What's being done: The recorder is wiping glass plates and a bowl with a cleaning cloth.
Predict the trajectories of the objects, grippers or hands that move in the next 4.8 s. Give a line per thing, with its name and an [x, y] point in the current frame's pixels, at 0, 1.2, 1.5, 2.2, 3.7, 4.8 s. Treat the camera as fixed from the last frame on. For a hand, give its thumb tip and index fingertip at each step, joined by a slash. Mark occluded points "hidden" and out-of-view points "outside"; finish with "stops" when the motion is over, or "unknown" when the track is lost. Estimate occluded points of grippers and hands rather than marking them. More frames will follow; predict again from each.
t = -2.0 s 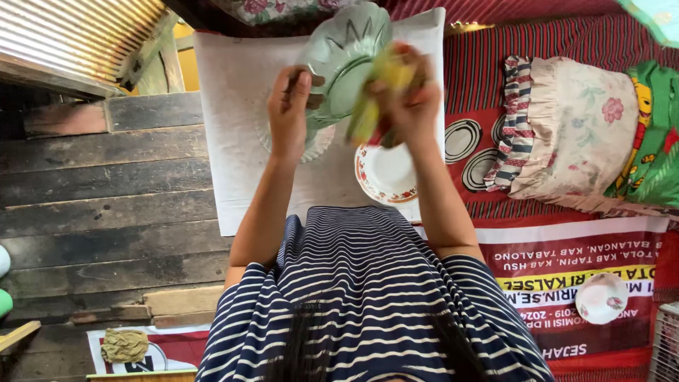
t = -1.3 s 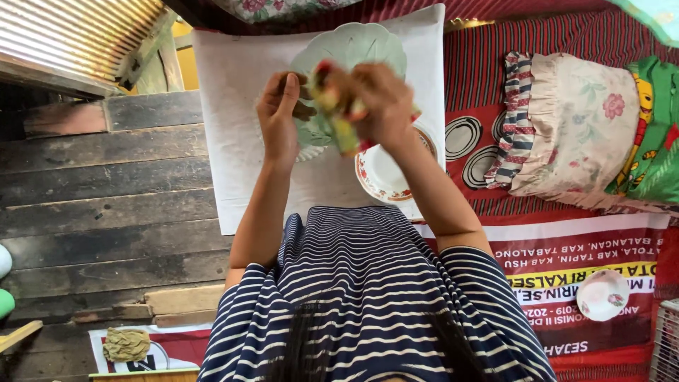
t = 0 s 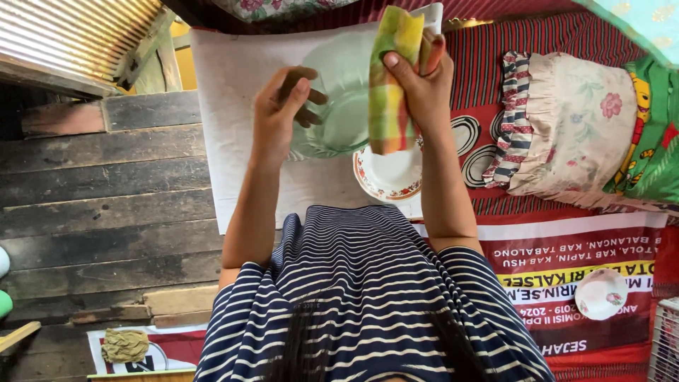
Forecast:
green scalloped glass bowl: [345, 98] [342, 72] [340, 95] [338, 83] [336, 89] [347, 76]
yellow, green and red cleaning cloth: [395, 80] [327, 121] [402, 77] [351, 111] [401, 79] [330, 123]
left hand: [304, 81]/[313, 74] [286, 83]/[294, 73] [286, 93]/[297, 85] [278, 75]/[283, 67] [269, 88]/[273, 80] [289, 85]/[293, 78]
right hand: [387, 53]/[399, 36] [329, 122]/[328, 88] [388, 62]/[409, 33] [356, 106]/[360, 86] [399, 58]/[400, 47] [334, 117]/[340, 87]

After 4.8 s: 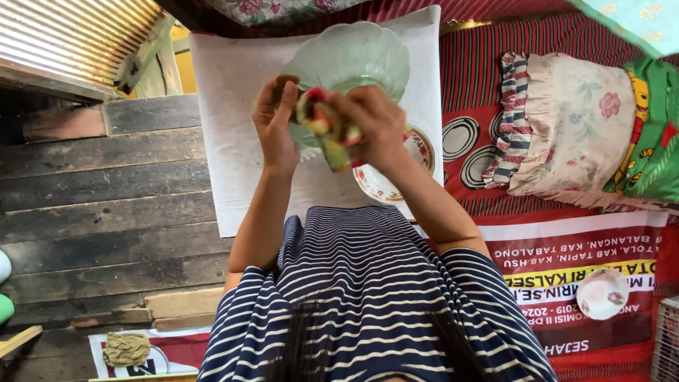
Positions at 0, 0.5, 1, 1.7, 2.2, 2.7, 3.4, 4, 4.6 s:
green scalloped glass bowl: [346, 79] [352, 80] [343, 92] [350, 79] [345, 84] [335, 90] [339, 88] [345, 76] [345, 77]
yellow, green and red cleaning cloth: [329, 125] [331, 109] [402, 76] [356, 109] [361, 95] [374, 82] [373, 81] [328, 129] [327, 100]
left hand: [288, 87]/[292, 81] [303, 95]/[302, 81] [288, 96]/[300, 102] [284, 88]/[292, 84] [285, 92]/[293, 89] [281, 97]/[289, 94] [292, 83]/[309, 85] [275, 87]/[291, 86] [288, 94]/[301, 95]
right hand: [333, 119]/[339, 89] [328, 111]/[340, 63] [391, 53]/[396, 40] [352, 101]/[362, 76] [357, 90]/[375, 61] [355, 72]/[383, 26] [362, 84]/[381, 48] [334, 125]/[331, 99] [321, 94]/[329, 51]

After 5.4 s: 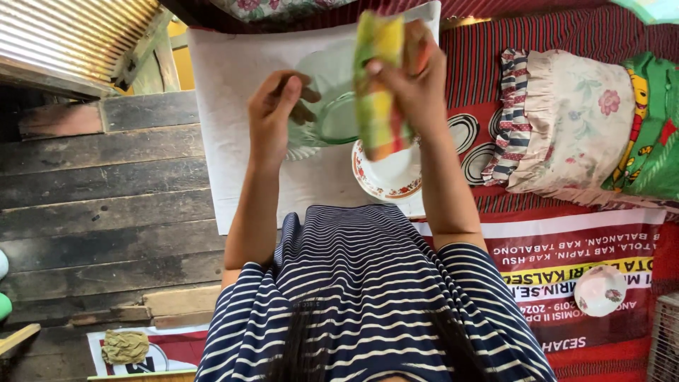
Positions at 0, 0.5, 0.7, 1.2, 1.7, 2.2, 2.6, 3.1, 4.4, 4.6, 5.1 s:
green scalloped glass bowl: [337, 93] [336, 79] [345, 71] [338, 84] [340, 84] [350, 74] [336, 77] [333, 81] [356, 73] [336, 78] [331, 80]
yellow, green and red cleaning cloth: [382, 85] [363, 87] [329, 122] [342, 96] [409, 71] [340, 103] [363, 83] [366, 99] [334, 121] [376, 82] [376, 81]
left hand: [295, 81]/[306, 81] [277, 80]/[291, 78] [281, 83]/[296, 78] [289, 93]/[299, 89] [271, 97]/[285, 85] [290, 81]/[301, 80] [275, 85]/[288, 83] [278, 93]/[289, 94] [287, 85]/[302, 76] [279, 87]/[293, 78] [274, 89]/[285, 82]
right hand: [371, 65]/[386, 25] [357, 82]/[379, 49] [336, 112]/[333, 89] [339, 93]/[350, 54] [408, 46]/[411, 31] [354, 100]/[347, 76] [359, 79]/[379, 40] [356, 99]/[377, 68] [349, 120]/[345, 92] [369, 72]/[395, 37] [370, 71]/[396, 38]

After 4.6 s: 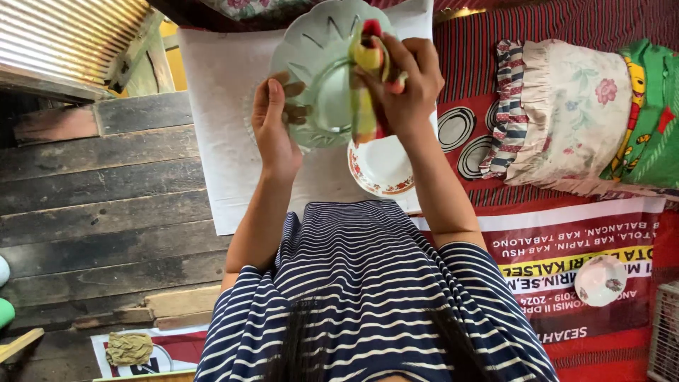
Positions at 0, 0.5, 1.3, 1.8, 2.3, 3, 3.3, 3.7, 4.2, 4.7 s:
green scalloped glass bowl: [329, 76] [323, 79] [343, 84] [336, 66] [337, 64] [321, 63] [320, 68] [348, 112] [320, 97] [340, 107]
yellow, green and red cleaning cloth: [369, 80] [368, 79] [416, 74] [327, 124] [320, 127] [356, 125] [416, 89] [444, 117] [428, 95] [325, 104]
left hand: [271, 88]/[285, 78] [267, 89]/[277, 82] [264, 92]/[289, 93] [265, 81]/[277, 72] [267, 86]/[276, 76] [245, 90]/[255, 78] [244, 111]/[246, 101] [256, 144]/[263, 79] [262, 97]/[277, 72] [281, 111]/[294, 85]
right hand: [362, 69]/[387, 34] [363, 69]/[387, 35] [412, 53]/[412, 46] [334, 120]/[330, 90] [328, 125]/[325, 95] [352, 117]/[369, 92] [419, 64]/[408, 65] [431, 96]/[402, 75] [427, 79]/[435, 66] [316, 100]/[331, 56]

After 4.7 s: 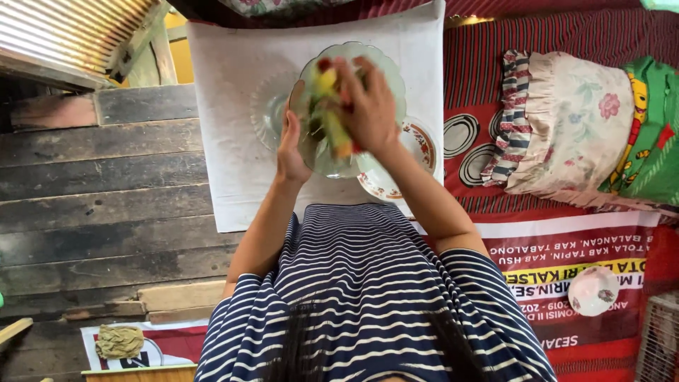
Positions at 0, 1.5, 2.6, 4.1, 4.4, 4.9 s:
green scalloped glass bowl: [348, 109] [354, 104] [400, 161] [397, 168] stops
yellow, green and red cleaning cloth: [333, 106] [360, 116] [422, 167] [376, 115] [330, 101] [329, 112]
clear swirl-rimmed glass plate: [284, 115] [284, 115] [284, 115] [304, 97] [361, 108] [357, 109]
left hand: [289, 111]/[303, 85] [291, 113]/[304, 85] [365, 156]/[365, 140] [275, 100]/[269, 79] [305, 107]/[307, 87] [299, 107]/[303, 79]
right hand: [324, 102]/[342, 59] [351, 116]/[372, 72] [420, 153]/[438, 145] [365, 99]/[379, 85] [324, 120]/[325, 76] [332, 115]/[332, 84]

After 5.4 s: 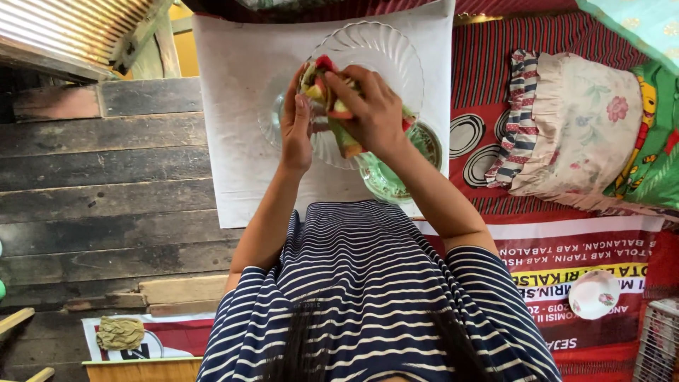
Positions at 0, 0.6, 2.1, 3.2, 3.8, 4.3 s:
yellow, green and red cleaning cloth: [333, 102] [384, 59] [354, 81] [370, 60] [345, 100] [390, 56]
clear swirl-rimmed glass plate: [363, 93] [363, 107] [357, 96] [348, 104] [359, 99] [352, 97]
left hand: [299, 97]/[302, 71] [310, 118]/[314, 81] [285, 115]/[299, 72] [293, 105]/[307, 64] [285, 103]/[300, 65] [301, 128]/[295, 85]
right hand: [338, 104]/[337, 67] [370, 55]/[396, 13] [351, 83]/[353, 40] [365, 64]/[376, 18] [353, 103]/[351, 61] [382, 45]/[415, 9]

